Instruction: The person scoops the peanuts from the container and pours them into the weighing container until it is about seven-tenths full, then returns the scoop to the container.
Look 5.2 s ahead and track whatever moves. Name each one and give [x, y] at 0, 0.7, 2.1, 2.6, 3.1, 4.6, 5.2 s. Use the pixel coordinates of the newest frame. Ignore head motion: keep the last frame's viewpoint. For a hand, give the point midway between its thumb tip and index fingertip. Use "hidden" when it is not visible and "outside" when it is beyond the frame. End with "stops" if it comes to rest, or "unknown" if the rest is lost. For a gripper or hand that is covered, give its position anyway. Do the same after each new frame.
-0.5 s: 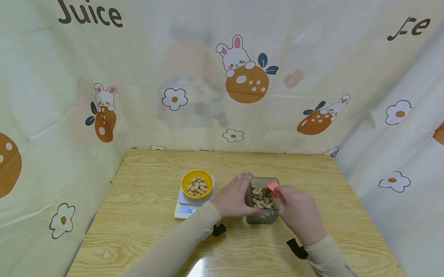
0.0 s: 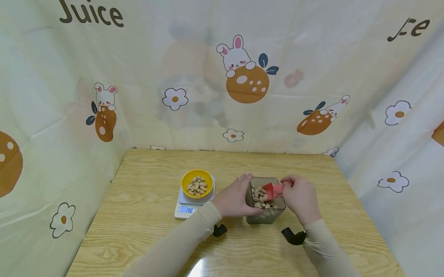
right hand: [287, 181] [283, 183] [283, 182] [279, 184] [287, 181] [285, 184] [295, 187]

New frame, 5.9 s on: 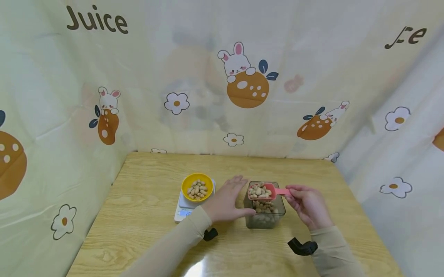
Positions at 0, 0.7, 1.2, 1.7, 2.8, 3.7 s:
pink plastic scoop: [269, 192] [246, 180] [229, 176] [220, 176] [221, 180] [274, 195]
scoopful of peanuts: [259, 190] [237, 180] [220, 177] [209, 180] [197, 187] [197, 187]
left hand: [258, 192] [220, 179] [204, 183] stops
right hand: [294, 184] [270, 174] [254, 169] [242, 167] [245, 171] [297, 187]

